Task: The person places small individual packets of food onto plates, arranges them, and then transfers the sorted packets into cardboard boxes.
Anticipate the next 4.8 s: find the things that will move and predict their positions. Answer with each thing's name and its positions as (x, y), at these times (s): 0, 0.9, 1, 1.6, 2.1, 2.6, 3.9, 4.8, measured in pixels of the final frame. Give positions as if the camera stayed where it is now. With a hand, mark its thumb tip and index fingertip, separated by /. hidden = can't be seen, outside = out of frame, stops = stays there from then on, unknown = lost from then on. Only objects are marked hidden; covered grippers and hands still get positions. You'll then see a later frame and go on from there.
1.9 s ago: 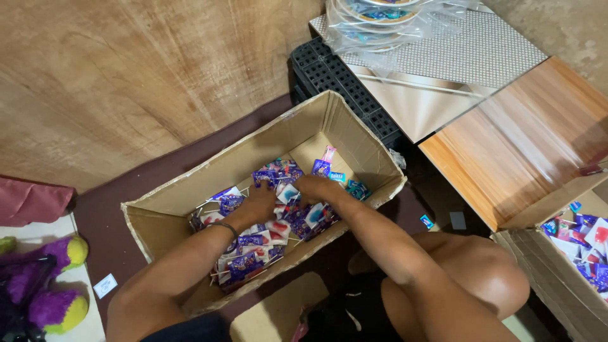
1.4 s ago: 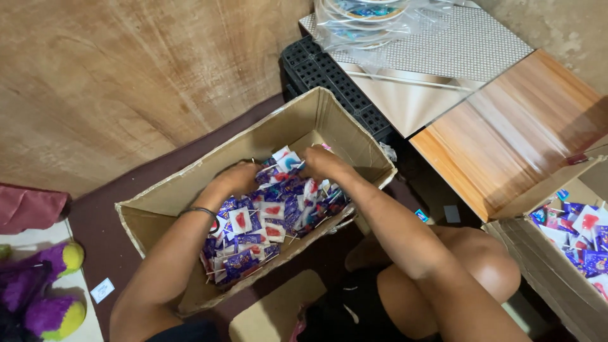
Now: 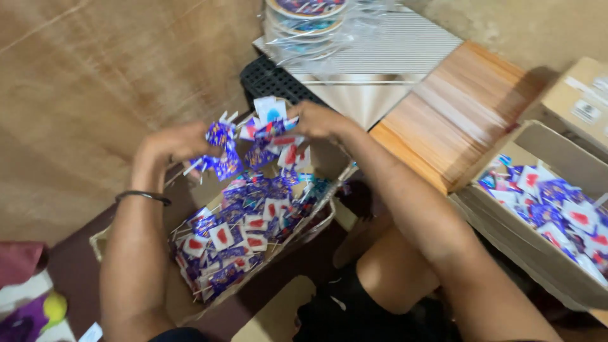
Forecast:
handful of purple and white lollipop packets: (255, 136) outside outside (588, 203) hidden hidden hidden hidden
handful of purple and white lollipop packets: hidden hidden hidden hidden hidden (264, 202) (242, 219) (246, 217)
left hand: (220, 154)/(218, 147) (578, 202)/(592, 183) (565, 205)/(593, 183) (568, 200)/(582, 183) (463, 129)/(489, 99) (250, 212)/(239, 201) (245, 257)/(231, 210) (235, 238)/(238, 212)
right hand: (281, 139)/(276, 132) outside outside outside/(606, 201) (537, 146)/(538, 128) (289, 159)/(285, 150) (266, 245)/(244, 205) (271, 236)/(254, 213)

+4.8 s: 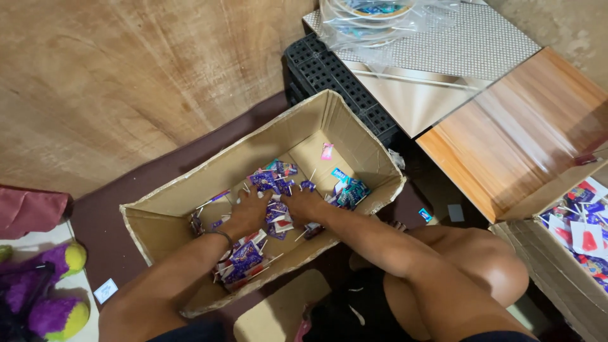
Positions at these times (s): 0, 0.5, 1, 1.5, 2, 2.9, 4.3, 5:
handful of purple and white lollipop packets: (276, 201) (280, 199) (274, 200) (278, 180) (285, 167) (369, 108) outside outside
left hand: (262, 221)/(269, 195) (260, 205)/(272, 196) (252, 207)/(266, 197) (251, 189)/(257, 183) (254, 186)/(257, 168) (333, 123)/(346, 106) outside outside
right hand: (299, 226)/(285, 199) (299, 227)/(293, 203) (296, 217)/(290, 208) (301, 188)/(299, 179) (309, 168)/(310, 157) (399, 118)/(400, 108) outside outside

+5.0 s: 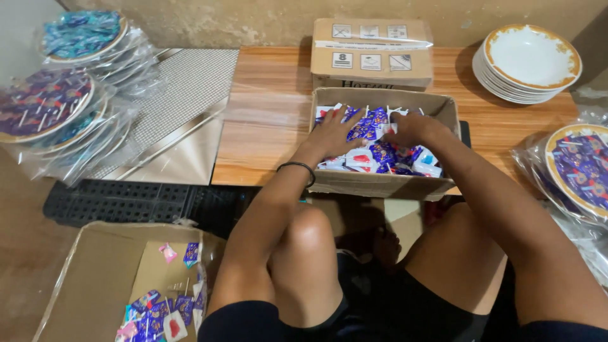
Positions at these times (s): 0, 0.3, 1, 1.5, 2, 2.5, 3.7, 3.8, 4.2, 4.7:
handful of purple and white lollipop packets: hidden hidden outside outside outside outside (283, 111) (331, 104) (381, 126) (384, 130)
left hand: (364, 140)/(361, 111) (249, 128)/(252, 106) outside outside outside outside (268, 128)/(269, 118) (320, 120)/(321, 110) (364, 117)/(368, 93) (376, 129)/(374, 113)
right hand: (382, 137)/(395, 120) (339, 110)/(352, 97) (99, 310)/(102, 297) outside outside (147, 339)/outside (311, 110)/(301, 103) (360, 108)/(347, 98) (404, 126)/(396, 106) (399, 136)/(396, 121)

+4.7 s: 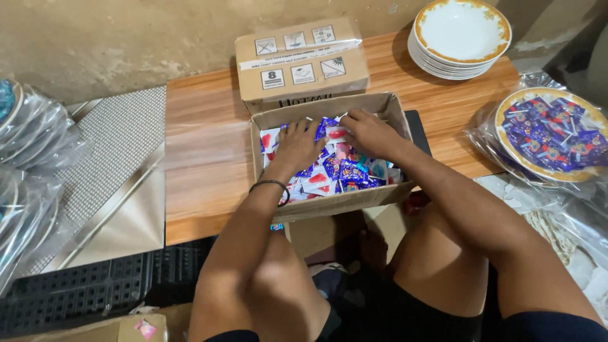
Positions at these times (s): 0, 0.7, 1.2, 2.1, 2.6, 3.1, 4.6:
white plate with gold rim: (462, 31) (462, 31) (462, 31) (462, 31) (462, 31) (470, 17) (323, 143)
left hand: (322, 138)/(317, 121) (326, 138)/(321, 120) (325, 138)/(319, 123) (327, 134)/(320, 118) (446, 41)/(436, 6) (448, 20)/outside (299, 116)/(315, 92)
right hand: (348, 138)/(341, 124) (344, 143)/(341, 128) (344, 159)/(344, 149) (369, 138)/(374, 127) (496, 13)/outside (505, 18)/outside (349, 110)/(341, 91)

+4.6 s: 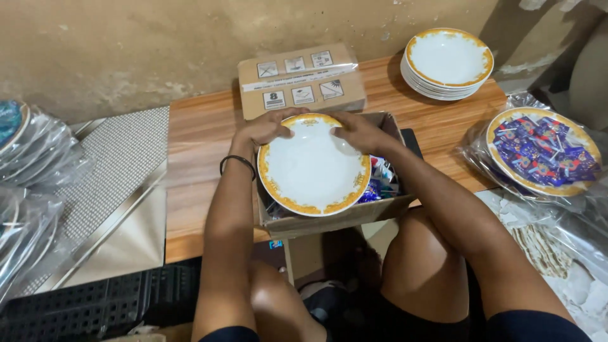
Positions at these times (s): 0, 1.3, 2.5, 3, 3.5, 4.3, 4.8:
white plate with gold rim: (313, 164) (334, 152) (337, 156) (352, 135) (349, 162) (331, 156) (331, 144)
left hand: (290, 140)/(305, 117) (286, 120)/(274, 119) (288, 117)/(270, 107) (265, 109)/(245, 86) (296, 109)/(287, 106) (299, 114)/(285, 107) (295, 111)/(289, 105)
right hand: (336, 133)/(329, 116) (360, 125)/(355, 111) (362, 129)/(355, 121) (378, 118)/(377, 110) (370, 130)/(363, 122) (363, 134)/(354, 128) (366, 125)/(361, 121)

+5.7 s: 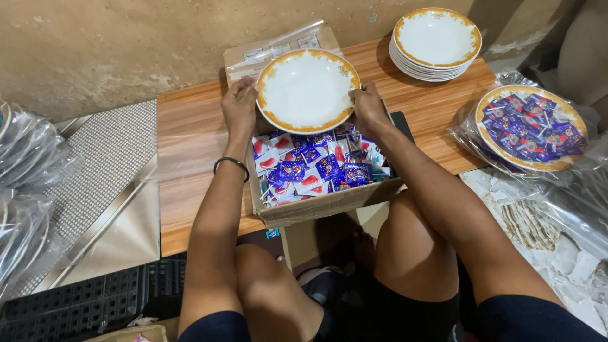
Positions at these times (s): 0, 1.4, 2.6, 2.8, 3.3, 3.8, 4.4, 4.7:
white plate with gold rim: (308, 90) (302, 80) (297, 79) stops
left hand: (258, 88)/(248, 81) (257, 93)/(237, 76) (250, 95)/(243, 79) (241, 93)/(228, 78) (243, 98)/(230, 77) (242, 96)/(229, 73) (237, 100)/(214, 77) (241, 103)/(227, 84)
right hand: (350, 91)/(354, 87) (343, 94)/(346, 91) (331, 97)/(337, 101) (338, 85)/(339, 91) (336, 91)/(340, 87) (334, 90)/(339, 86) (331, 90)/(339, 82) (338, 88)/(341, 86)

